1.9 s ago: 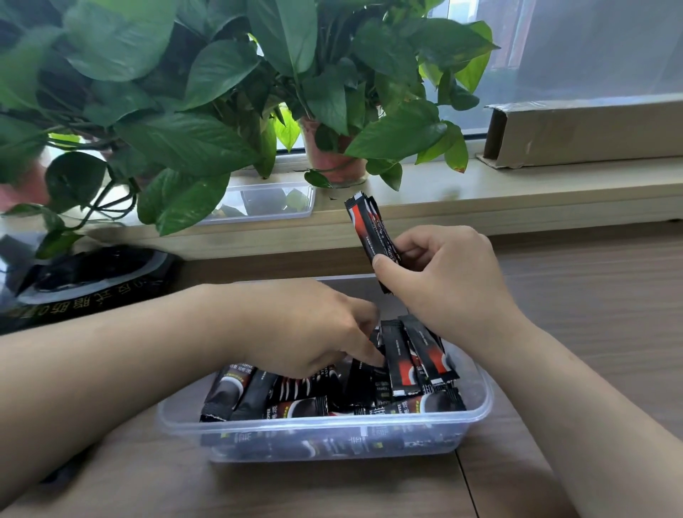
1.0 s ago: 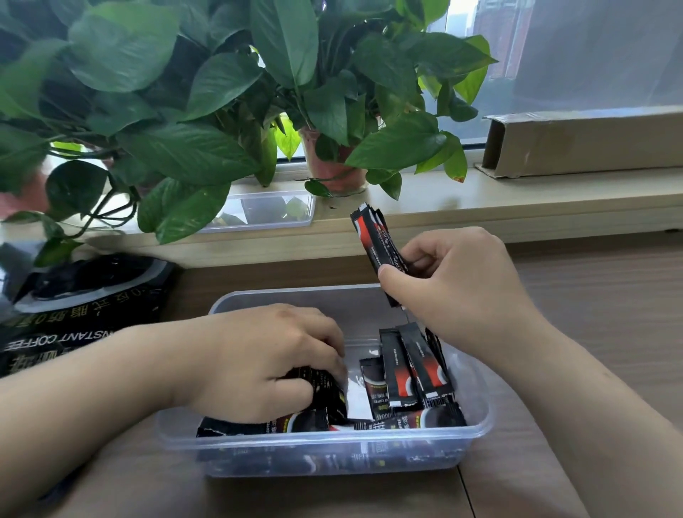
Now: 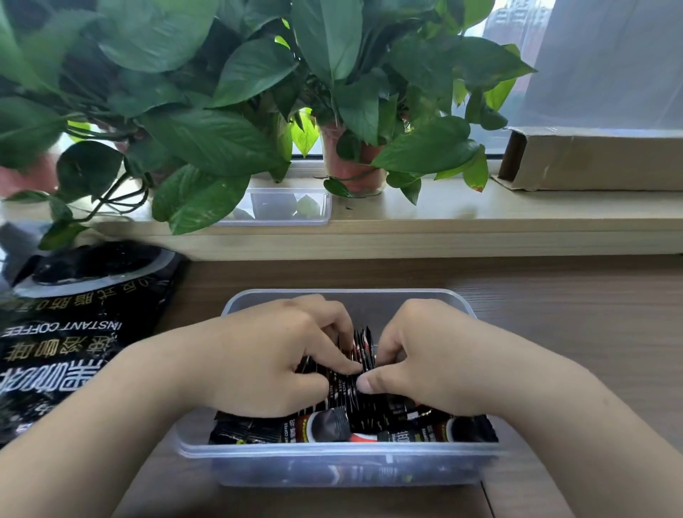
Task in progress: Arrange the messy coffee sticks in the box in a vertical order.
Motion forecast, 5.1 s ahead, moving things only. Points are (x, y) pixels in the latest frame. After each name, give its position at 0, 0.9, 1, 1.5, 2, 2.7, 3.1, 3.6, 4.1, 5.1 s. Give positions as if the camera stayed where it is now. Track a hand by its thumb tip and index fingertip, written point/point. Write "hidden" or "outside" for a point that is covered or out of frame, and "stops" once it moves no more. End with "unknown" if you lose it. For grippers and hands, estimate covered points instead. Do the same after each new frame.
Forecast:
bunch of black and red coffee sticks: (364, 372) (384, 375) (380, 378) hidden hidden hidden hidden hidden hidden hidden
bunch of black and red coffee sticks: (427, 386) (427, 386) (427, 386) (427, 386) (427, 386) (427, 386) (415, 381) (401, 374) (410, 373) (425, 367)
left hand: (326, 372)/(372, 372) (329, 354)/(392, 359) (344, 358)/(387, 362) (322, 345)/(383, 354) (327, 357)/(374, 367) (320, 347)/(367, 362) (314, 361)/(375, 366) (317, 357)/(367, 372) stops
right hand: (352, 380)/(383, 383) (411, 349)/(401, 359) (411, 357)/(407, 367) (376, 371)/(355, 368) (367, 374)/(398, 353) (371, 371)/(361, 358) (378, 388)/(376, 384) (383, 385)/(375, 365) (423, 347)/(385, 351) (445, 380)/(397, 388)

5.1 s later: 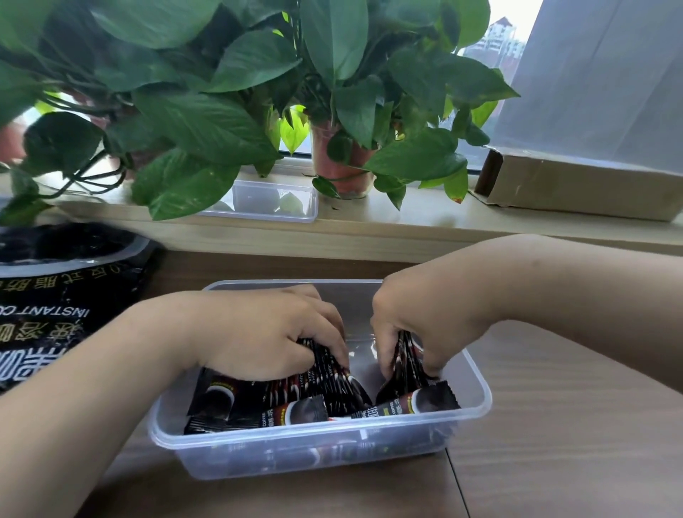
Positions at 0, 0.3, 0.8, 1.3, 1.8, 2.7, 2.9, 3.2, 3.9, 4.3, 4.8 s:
bunch of black and red coffee sticks: (407, 365) (401, 353) (391, 336) (388, 257) (354, 283) (321, 271) (317, 277) (336, 287) (339, 240) (327, 242) (344, 256)
left hand: (307, 355)/(351, 370) (309, 355)/(351, 371) (318, 367)/(362, 366) (337, 356)/(372, 335) (358, 275)/(359, 288) (333, 247)/(334, 275) (335, 254)/(330, 276) (363, 265)/(325, 275) (359, 263)/(314, 263) (358, 280)/(304, 238) (361, 258)/(312, 255)
right hand: (425, 377)/(379, 384) (407, 358)/(393, 362) (423, 273)/(401, 301) (398, 277)/(397, 270) (344, 307)/(345, 313) (342, 285)/(349, 299) (336, 300)/(341, 309) (338, 312)/(353, 291) (333, 281)/(334, 233) (346, 275)/(339, 221) (331, 290)/(332, 236)

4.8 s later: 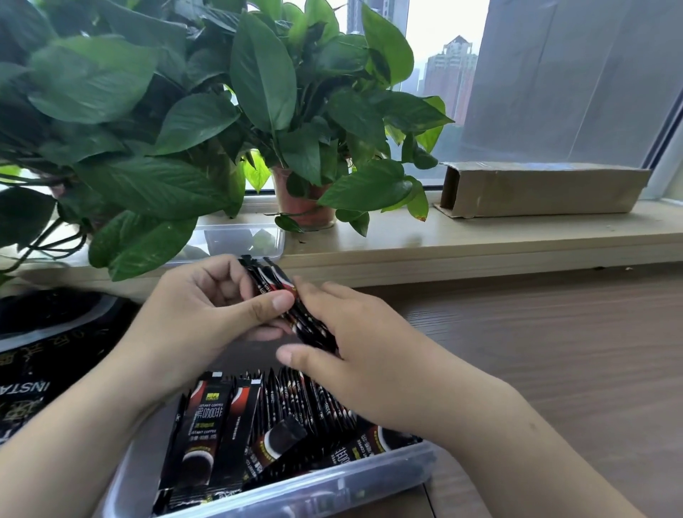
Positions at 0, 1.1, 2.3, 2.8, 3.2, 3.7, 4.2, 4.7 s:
bunch of black and red coffee sticks: (286, 302) (287, 300) (285, 310) (283, 313) (271, 308) (280, 321) (332, 375) (319, 371)
thin stack of black and red coffee sticks: hidden hidden (287, 300) (287, 302) (337, 295) (364, 379) (387, 387) (372, 390)
left hand: (300, 304)/(263, 301) (277, 276)/(283, 281) (295, 318)/(311, 307) (294, 315)/(310, 315) (285, 302)/(297, 305) (297, 314)/(303, 320) (342, 393)/(338, 387) (340, 372)/(338, 369)
right hand: (282, 336)/(283, 279) (309, 324)/(303, 297) (302, 330)/(299, 310) (302, 330)/(291, 309) (342, 303)/(340, 301) (370, 370)/(371, 380) (392, 372)/(396, 382) (351, 381)/(362, 384)

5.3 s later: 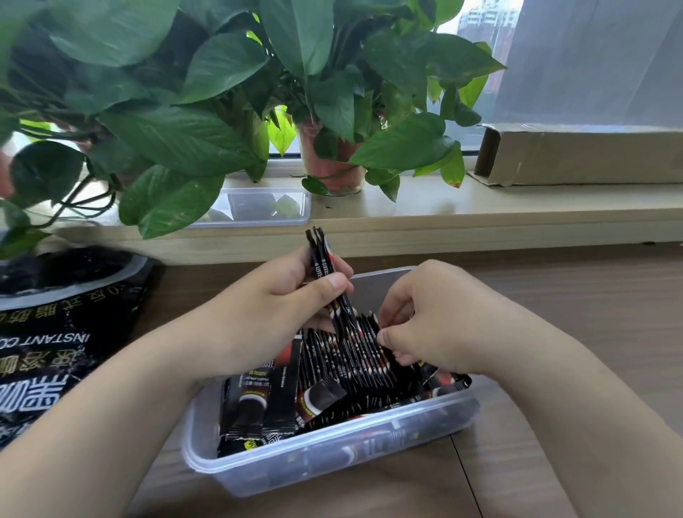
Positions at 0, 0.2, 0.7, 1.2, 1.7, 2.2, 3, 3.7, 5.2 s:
bunch of black and red coffee sticks: (331, 283) (331, 281) (394, 232) (424, 236) (424, 242) (420, 245) (435, 240) (438, 240) (440, 246)
left hand: (347, 278)/(352, 278) (343, 280)/(353, 281) (334, 258)/(343, 251) (398, 335)/(428, 330) (387, 351)/(401, 349) (387, 349)/(417, 365) (398, 347)/(396, 345) (384, 328)/(406, 354) (388, 324)/(402, 338)
right hand: (378, 330)/(379, 331) (371, 297)/(366, 296) (398, 254)/(398, 259) (420, 246)/(423, 253) (423, 250)/(426, 260) (422, 253)/(423, 263) (433, 247)/(437, 258) (435, 250)/(438, 258) (439, 256)/(438, 258)

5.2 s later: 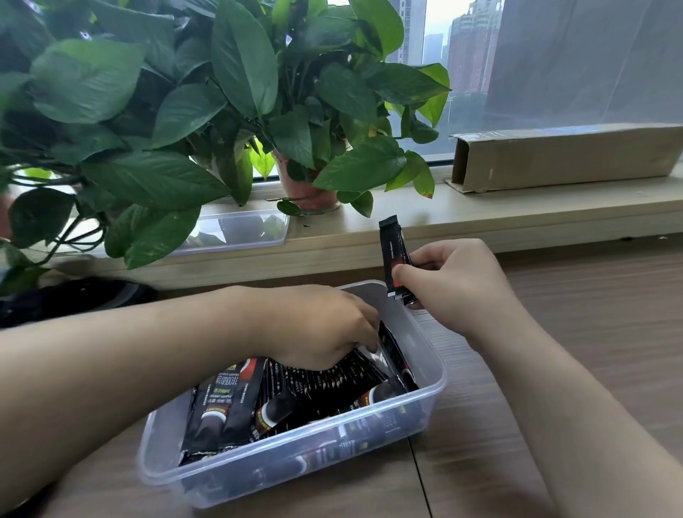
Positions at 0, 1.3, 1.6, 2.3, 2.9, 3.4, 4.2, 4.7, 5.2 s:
bunch of black and red coffee sticks: (397, 260) (380, 293) (379, 317) (386, 351) (386, 351) (386, 351) hidden hidden hidden
small bunch of black coffee sticks with yellow labels: (227, 406) (227, 406) (227, 406) (227, 406) (227, 406) (227, 406) (227, 406) (230, 396) (214, 399)
left hand: (352, 336)/(368, 348) (383, 395)/(376, 377) (383, 383)/(376, 375) (365, 371)/(365, 356) (364, 320)/(371, 316) (208, 266)/(221, 284) (207, 295)/(232, 296) (211, 294)/(236, 297) (210, 293)/(239, 298)
right hand: (394, 269)/(393, 271) (386, 300)/(388, 305) (380, 321)/(380, 304) (370, 293)/(375, 302) (392, 282)/(396, 297) (357, 305)/(350, 301) (252, 417)/(228, 400) (240, 385)/(279, 374) (174, 398)/(235, 395)

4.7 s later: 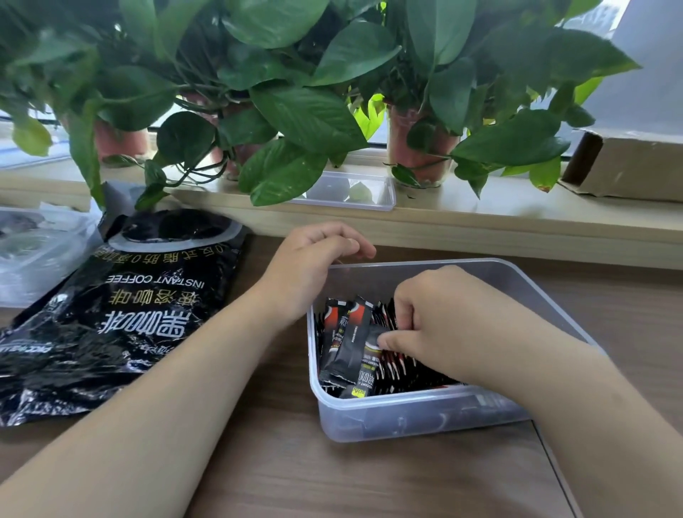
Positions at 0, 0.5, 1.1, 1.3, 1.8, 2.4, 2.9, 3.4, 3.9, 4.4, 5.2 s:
small bunch of black coffee sticks with yellow labels: (352, 347) (351, 346) (342, 337) (367, 320) (475, 263) (507, 254) (535, 246) (491, 256) (449, 259) (428, 252) (414, 252)
single black and red coffee stick: (329, 336) (329, 336) (329, 336) (329, 336) (329, 336) (332, 345) (394, 296) (467, 259) (439, 261) (416, 249) (411, 249)
left hand: (353, 244)/(374, 252) (350, 243)/(372, 254) (352, 246)/(372, 255) (349, 243)/(370, 251) (351, 283)/(371, 298) (300, 344)/(338, 334) (382, 295)/(385, 281) (490, 273)/(446, 268) (461, 299)/(426, 289) (442, 276)/(404, 265) (444, 251)/(402, 254)
right hand: (372, 338)/(407, 336) (318, 336)/(384, 345) (320, 348)/(366, 336) (350, 321)/(389, 329) (442, 245)/(452, 262) (482, 234)/(487, 258) (508, 221)/(508, 246) (473, 244)/(476, 264) (445, 243)/(439, 299) (425, 239)/(417, 269) (401, 367)/(456, 143)

